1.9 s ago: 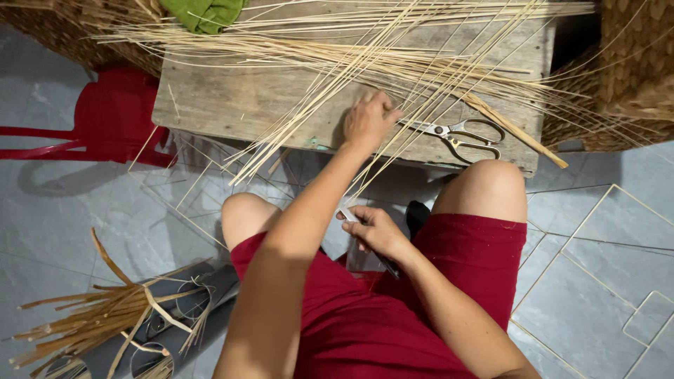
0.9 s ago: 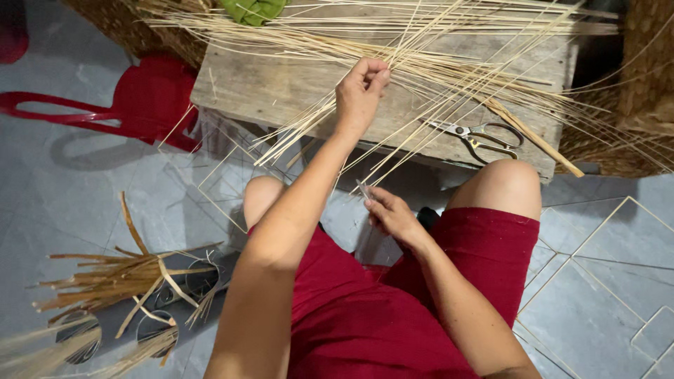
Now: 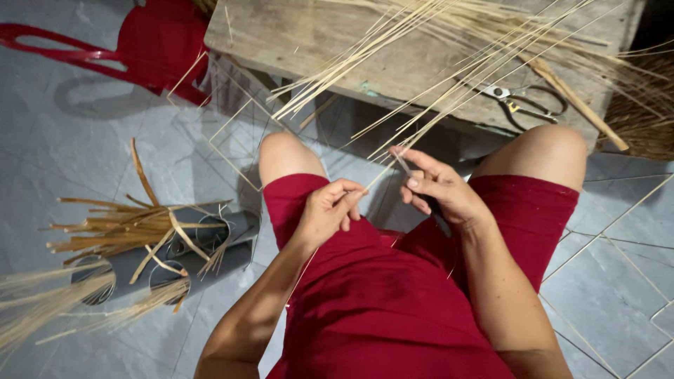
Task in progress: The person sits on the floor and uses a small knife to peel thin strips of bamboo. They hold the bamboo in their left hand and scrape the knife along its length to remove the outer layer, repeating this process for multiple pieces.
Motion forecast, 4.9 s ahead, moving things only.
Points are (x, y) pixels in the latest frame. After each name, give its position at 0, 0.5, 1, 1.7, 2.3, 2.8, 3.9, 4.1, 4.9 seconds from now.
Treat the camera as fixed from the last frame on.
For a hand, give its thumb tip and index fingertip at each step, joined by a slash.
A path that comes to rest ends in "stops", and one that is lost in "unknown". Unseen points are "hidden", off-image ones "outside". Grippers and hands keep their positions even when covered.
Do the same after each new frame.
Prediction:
small knife with dark handle: (421, 189) (414, 195) (431, 169) (437, 171) (444, 168) (455, 163) (413, 194) (414, 198) (421, 195)
thin bamboo strip: (371, 184) (383, 177) (362, 190) (370, 189) (358, 199) (344, 211) (314, 164) (342, 163) (378, 168)
left hand: (357, 194)/(364, 193) (374, 185)/(380, 181) (350, 201)/(355, 197) (359, 201)/(366, 197) (330, 221)/(338, 216) (314, 233)/(321, 226) (301, 200)/(308, 191) (329, 194)/(335, 186) (367, 187)/(374, 183)
right hand: (409, 182)/(394, 151) (400, 186)/(388, 164) (421, 162)/(413, 145) (424, 161)/(418, 145) (434, 156)/(428, 140) (445, 151)/(441, 135) (407, 201)/(402, 192) (410, 205)/(397, 176) (407, 183)/(390, 163)

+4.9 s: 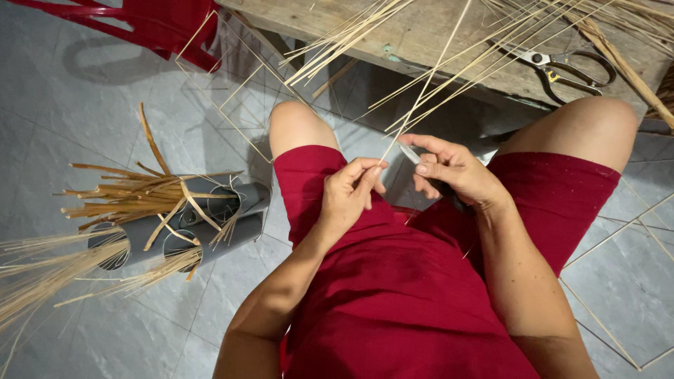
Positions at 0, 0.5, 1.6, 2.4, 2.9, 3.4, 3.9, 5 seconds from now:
small knife with dark handle: (435, 179) (446, 162) (496, 147) (503, 152) (446, 174) (448, 166) (479, 154) (449, 171)
thin bamboo strip: (390, 149) (383, 167) (349, 191) (278, 157) (376, 151) (387, 165) (364, 184) (356, 169)
left hand: (377, 169)/(385, 165) (370, 183)/(376, 178) (307, 217)/(315, 211) (268, 185)/(278, 179) (361, 170)/(371, 167) (374, 177)/(383, 175) (336, 203)/(345, 203) (327, 193)/(336, 190)
right hand: (420, 166)/(403, 143) (435, 145)/(423, 129) (493, 121)/(484, 101) (503, 121)/(496, 92) (433, 161)/(421, 121) (435, 151)/(422, 129) (470, 134)/(460, 110) (440, 161)/(424, 124)

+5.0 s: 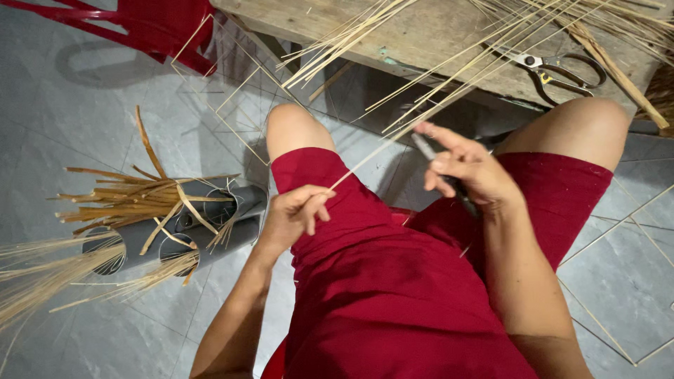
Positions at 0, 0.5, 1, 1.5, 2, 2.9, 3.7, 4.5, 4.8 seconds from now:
small knife with dark handle: (444, 173) (464, 158) (481, 152) (487, 160) (450, 163) (480, 152) (468, 146) (445, 167) (454, 162)
thin bamboo strip: (352, 172) (353, 177) (340, 189) (310, 179) (333, 187) (341, 169) (342, 172) (363, 175) (356, 180)
left hand: (323, 196)/(332, 193) (322, 199)/(330, 194) (305, 213)/(313, 208) (285, 208)/(293, 205) (302, 214)/(310, 209) (316, 192)/(321, 186) (316, 193)/(322, 186) (351, 184)/(354, 181) (342, 191)/(346, 187)
right hand: (435, 163)/(419, 127) (457, 135)/(444, 113) (478, 127)/(468, 105) (481, 136)/(472, 110) (440, 141)/(427, 119) (475, 126)/(477, 89) (460, 129)/(462, 97) (433, 149)/(418, 129) (446, 143)/(432, 122)

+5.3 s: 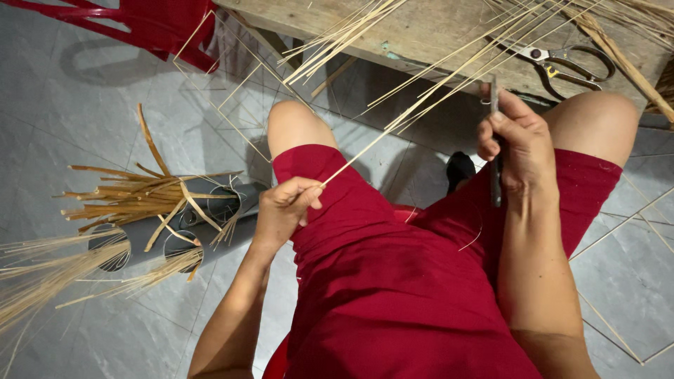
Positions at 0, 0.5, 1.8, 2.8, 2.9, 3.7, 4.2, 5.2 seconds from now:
small knife with dark handle: (495, 142) (472, 153) (434, 177) (488, 142) (493, 143) (431, 176) (440, 164) (468, 152)
thin bamboo strip: (341, 171) (374, 166) (389, 130) (436, 93) (436, 94) (396, 134) (392, 152) (382, 160)
left hand: (320, 189)/(324, 186) (357, 180)/(363, 175) (370, 163)/(379, 163) (403, 142)/(406, 123) (372, 130)/(372, 105) (380, 160)/(394, 160) (376, 170)/(391, 171) (347, 185)/(357, 183)
right hand: (491, 115)/(483, 88) (466, 128)/(453, 102) (419, 166)/(401, 142) (489, 120)/(483, 83) (496, 120)/(490, 84) (416, 162)/(402, 133) (428, 145)/(418, 123) (460, 129)/(450, 107)

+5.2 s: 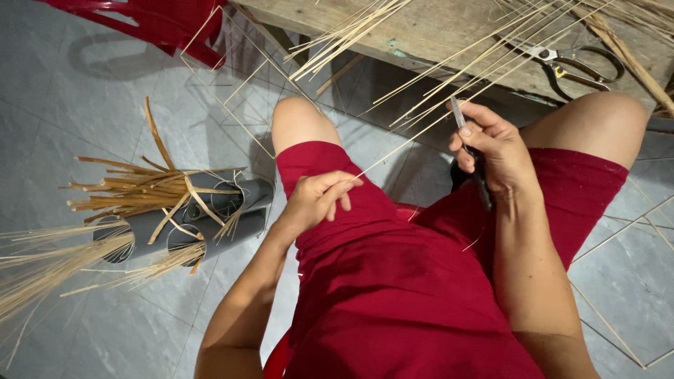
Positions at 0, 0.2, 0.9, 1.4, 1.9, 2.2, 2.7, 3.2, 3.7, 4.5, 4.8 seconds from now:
small knife with dark handle: (471, 153) (477, 150) (516, 141) (501, 141) (443, 162) (441, 167) (439, 160) (462, 152) (445, 159) (480, 144) (483, 142)
thin bamboo strip: (384, 159) (380, 160) (350, 167) (318, 158) (392, 142) (412, 141) (409, 145) (397, 156) (402, 151) (370, 168) (348, 174)
left hand: (348, 184)/(358, 182) (335, 189)/(346, 188) (307, 189)/(318, 188) (308, 173)/(321, 164) (380, 154)/(393, 153) (398, 155)/(410, 151) (395, 160)/(406, 156) (378, 172)/(388, 170) (384, 167)/(395, 162) (346, 183)/(356, 175) (325, 188)/(334, 181)
right hand: (463, 129)/(453, 107) (470, 127)/(461, 105) (517, 108)/(516, 89) (501, 111)/(498, 83) (432, 151)/(418, 121) (426, 151)/(413, 132) (430, 146)/(418, 131) (453, 132)/(443, 115) (434, 144)/(424, 127) (472, 124)/(462, 109) (475, 122)/(466, 106)

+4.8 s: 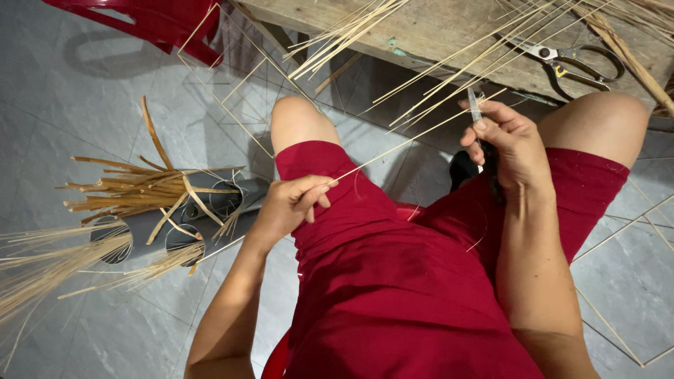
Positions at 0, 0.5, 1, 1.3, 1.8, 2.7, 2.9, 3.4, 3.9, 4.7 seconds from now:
small knife with dark handle: (483, 142) (494, 146) (443, 170) (438, 173) (450, 154) (438, 170) (460, 155) (429, 179) (456, 162) (443, 151)
thin bamboo strip: (348, 174) (335, 183) (351, 142) (384, 130) (398, 148) (400, 140) (400, 150) (397, 152) (386, 156) (337, 34)
left hand: (324, 187)/(334, 180) (307, 197)/(317, 191) (337, 162)/(346, 155) (372, 145)/(380, 136) (387, 158)/(396, 148) (389, 153)/(397, 150) (386, 161)/(395, 155) (383, 161)/(391, 159) (370, 166)/(379, 165) (325, 53)/(328, 41)
right hand: (476, 122)/(467, 106) (492, 114)/(482, 98) (433, 162)/(418, 136) (425, 162)/(429, 104) (439, 144)/(434, 116) (429, 160)/(413, 129) (453, 139)/(440, 115) (415, 165)/(398, 139) (443, 140)/(432, 122) (439, 146)/(433, 110)

